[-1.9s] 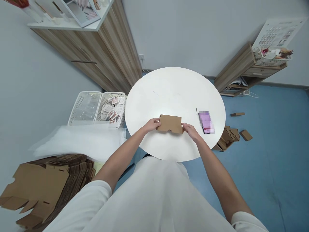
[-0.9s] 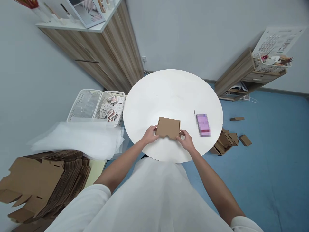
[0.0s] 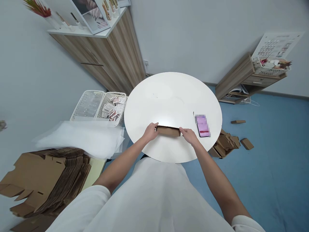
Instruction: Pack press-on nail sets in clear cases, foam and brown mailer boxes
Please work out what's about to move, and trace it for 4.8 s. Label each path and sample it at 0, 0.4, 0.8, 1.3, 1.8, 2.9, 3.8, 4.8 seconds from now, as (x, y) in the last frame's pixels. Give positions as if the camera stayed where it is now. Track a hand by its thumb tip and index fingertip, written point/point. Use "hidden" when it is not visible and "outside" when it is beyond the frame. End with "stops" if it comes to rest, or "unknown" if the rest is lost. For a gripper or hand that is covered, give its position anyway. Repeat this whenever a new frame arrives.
brown cardboard mailer box: (168, 131) (168, 130) (168, 130) (168, 131) (167, 135) (165, 145) (257, 161) hidden
left hand: (159, 131)/(160, 125) (158, 131)/(159, 124) (157, 131)/(159, 124) (157, 128)/(157, 125) (156, 135)/(157, 130) (155, 146)/(157, 137) (248, 159)/(240, 149) (169, 146)/(166, 139)
right hand: (180, 128)/(180, 135) (180, 126)/(181, 135) (180, 126)/(179, 133) (179, 131)/(178, 129) (178, 139)/(179, 134) (172, 152)/(178, 144) (271, 179)/(271, 176) (191, 146)/(190, 141)

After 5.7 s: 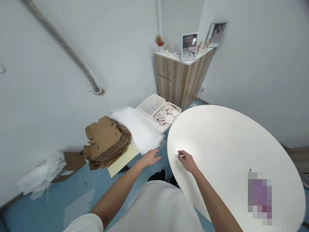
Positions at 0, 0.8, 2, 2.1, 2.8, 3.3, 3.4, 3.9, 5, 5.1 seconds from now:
card of dark blue press-on nails: hidden hidden (159, 117) (159, 116) (170, 117) (193, 150) (198, 157) (206, 169) (202, 168) (201, 167)
left hand: (160, 158)/(159, 153) (159, 121)/(160, 121) (158, 121)/(160, 117) (159, 120)/(161, 116) (169, 122)/(169, 123) (185, 152)/(186, 152) (188, 157)/(189, 156) (196, 160)/(197, 158) (194, 162)/(195, 157) (193, 161)/(195, 157)
right hand: (178, 157)/(177, 153) (164, 128)/(164, 127) (163, 120)/(164, 120) (164, 119)/(164, 119) (176, 123)/(178, 122) (201, 154)/(200, 151) (205, 160)/(203, 157) (208, 175)/(207, 173) (199, 178)/(208, 166) (198, 176)/(206, 164)

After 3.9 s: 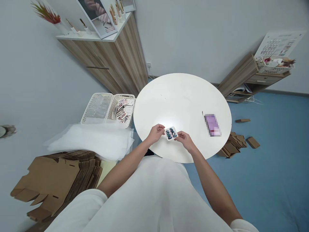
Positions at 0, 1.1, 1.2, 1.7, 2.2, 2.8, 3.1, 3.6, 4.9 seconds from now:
card of dark blue press-on nails: (171, 133) (168, 135) (168, 134) (157, 128) (144, 125) (143, 123) (143, 118) stops
left hand: (165, 131)/(165, 129) (163, 134)/(163, 129) (163, 134)/(163, 129) (153, 133)/(153, 125) (141, 129)/(142, 123) (141, 129)/(140, 121) (140, 125)/(140, 117) (140, 124)/(140, 116) (118, 154)/(118, 150)
right hand: (176, 136)/(176, 134) (172, 142)/(175, 128) (171, 142)/(173, 128) (159, 134)/(162, 124) (146, 129)/(147, 120) (144, 128)/(149, 121) (143, 123)/(149, 116) (144, 123)/(148, 117) (127, 143)/(129, 141)

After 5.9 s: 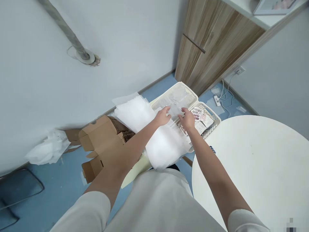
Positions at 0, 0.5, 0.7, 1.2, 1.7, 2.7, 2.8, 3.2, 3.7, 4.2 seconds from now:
clear hinged plastic case: hidden (178, 106) (178, 108) (180, 129) (204, 203) outside outside outside outside outside
left hand: (170, 116)/(171, 109) (175, 110)/(177, 102) (174, 111)/(177, 102) (176, 130)/(176, 122) (197, 199)/(196, 187) outside outside outside outside outside
right hand: (179, 116)/(181, 109) (180, 112)/(181, 110) (181, 111)/(181, 109) (185, 136)/(186, 130) (201, 216)/(208, 198) outside outside outside outside outside

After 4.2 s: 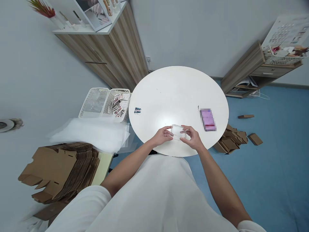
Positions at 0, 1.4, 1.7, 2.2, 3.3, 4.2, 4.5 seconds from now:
card of dark blue press-on nails: (138, 110) (138, 110) (138, 110) (138, 110) (137, 111) (141, 114) (148, 116)
clear hinged plastic case: (178, 132) (175, 131) (175, 131) (176, 123) stops
left hand: (173, 139)/(172, 127) (173, 141)/(170, 134) (172, 143)/(169, 134) (172, 137)/(170, 128) (135, 116)/(135, 108) (138, 118)/(139, 109) (144, 121)/(145, 111)
right hand: (181, 139)/(182, 130) (180, 138)/(181, 132) (180, 140)/(181, 134) (178, 136)/(181, 129) (146, 119)/(147, 114) (144, 117)/(146, 111) (151, 121)/(153, 112)

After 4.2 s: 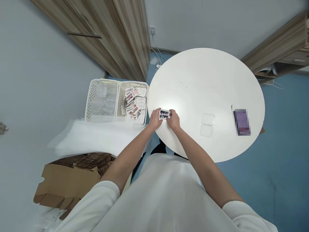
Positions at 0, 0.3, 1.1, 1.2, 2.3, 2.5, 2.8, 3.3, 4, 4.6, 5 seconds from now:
card of dark blue press-on nails: (164, 115) (176, 119) (209, 130) (208, 130) (206, 132) (207, 134) (203, 140) (196, 148) (195, 149) (203, 144) (207, 144)
clear hinged plastic case: (207, 126) (207, 126) (207, 126) (207, 126) (206, 128) (207, 130) (204, 135) (198, 142) (195, 148) (203, 143) (206, 143)
left hand: (161, 120)/(161, 109) (172, 124)/(172, 113) (203, 136)/(204, 126) (202, 135)/(204, 126) (201, 135)/(199, 129) (201, 137)/(197, 130) (196, 142)/(193, 134) (187, 150)/(186, 140) (187, 151)/(186, 141) (197, 149)/(194, 137) (201, 148)/(197, 138)
right hand: (169, 119)/(169, 111) (180, 125)/(182, 114) (210, 136)/(211, 126) (209, 136)/(210, 126) (211, 136)/(210, 128) (212, 138)/(211, 130) (215, 138)/(209, 134) (207, 143)/(205, 137) (208, 150)/(205, 142) (212, 149)/(209, 142) (214, 147)/(211, 141)

